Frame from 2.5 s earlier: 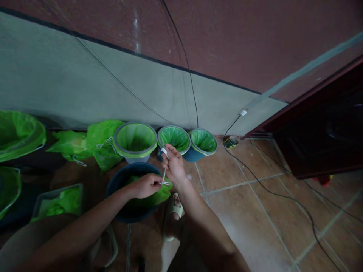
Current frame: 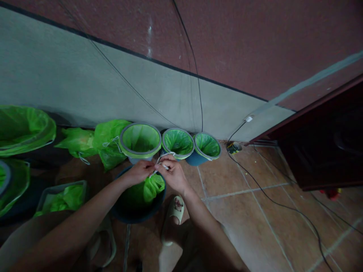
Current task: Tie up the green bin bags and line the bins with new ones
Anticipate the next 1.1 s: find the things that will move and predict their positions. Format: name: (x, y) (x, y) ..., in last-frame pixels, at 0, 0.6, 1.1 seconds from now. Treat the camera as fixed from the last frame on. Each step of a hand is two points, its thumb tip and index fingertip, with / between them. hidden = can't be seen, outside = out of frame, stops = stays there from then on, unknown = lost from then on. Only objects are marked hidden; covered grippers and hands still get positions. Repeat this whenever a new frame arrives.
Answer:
right hand: (156, 165)/(165, 174) (154, 168)/(157, 170) (158, 170)/(157, 173)

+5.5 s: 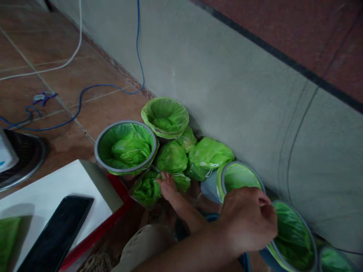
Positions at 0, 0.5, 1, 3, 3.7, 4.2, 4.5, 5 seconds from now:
empty green bin bag: (151, 187) (154, 184) (195, 202) outside hidden hidden hidden hidden
left hand: (271, 208)/(276, 209) (272, 213)/(275, 215) (283, 244)/(267, 198) (219, 242)/(218, 212) unknown
right hand: (158, 186)/(154, 185) (173, 182)/(169, 179) (264, 220)/(258, 209) outside unknown

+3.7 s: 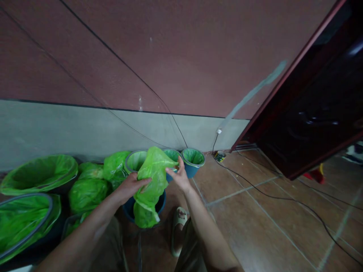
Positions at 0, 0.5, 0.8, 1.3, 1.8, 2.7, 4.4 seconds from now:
empty green bin bag: (151, 181) (154, 175) (164, 162) (165, 158) (175, 174) (193, 181) (172, 165)
left hand: (154, 181)/(153, 181) (132, 175)/(131, 174) (129, 166)/(129, 168) (119, 160)/(120, 166) (128, 166)/(129, 164) (156, 180)/(158, 175) (130, 168)/(126, 167)
right hand: (166, 171)/(177, 158) (190, 157)/(191, 157) (206, 156)/(208, 156) (213, 172)/(211, 171) (224, 177)/(225, 177) (249, 152)/(251, 154) (221, 144)/(224, 149)

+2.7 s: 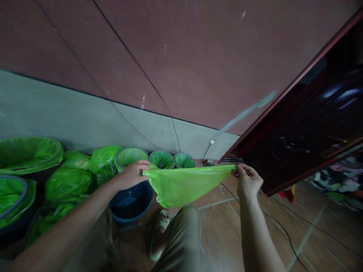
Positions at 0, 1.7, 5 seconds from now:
empty green bin bag: (184, 184) (167, 166) (113, 208)
left hand: (149, 178)/(152, 174) (125, 163)/(121, 161) (88, 214)/(88, 211)
right hand: (238, 165)/(239, 167) (214, 153)/(216, 158) unknown

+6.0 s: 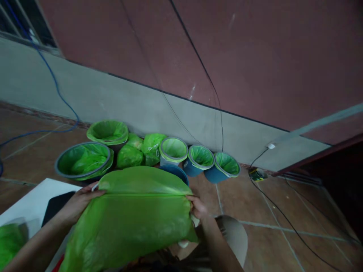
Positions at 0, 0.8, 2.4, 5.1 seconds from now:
empty green bin bag: (136, 212) (160, 189) (143, 201) (170, 184)
left hand: (111, 192)/(111, 181) (113, 164)/(118, 159) (116, 189)/(116, 192) (167, 177)/(169, 179)
right hand: (184, 196)/(183, 197) (216, 191)/(211, 181) (192, 194)/(181, 204) unknown

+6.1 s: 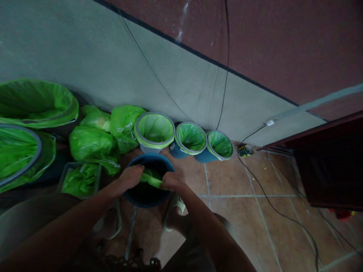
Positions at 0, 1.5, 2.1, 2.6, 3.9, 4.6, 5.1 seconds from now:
empty green bin bag: (151, 180) (155, 179) (150, 178) (144, 187) (150, 181) (153, 179) (154, 184)
left hand: (140, 174)/(144, 172) (141, 169)/(142, 176) (133, 171)/(134, 174) (132, 176)/(131, 176) (136, 164)/(135, 160) (139, 159)/(141, 151) (155, 157)/(156, 159)
right hand: (161, 188)/(165, 187) (166, 172)/(169, 175) (160, 191)/(159, 192) (148, 203)/(152, 203) (165, 167)/(171, 164) (175, 162)/(173, 161) (170, 164)/(165, 165)

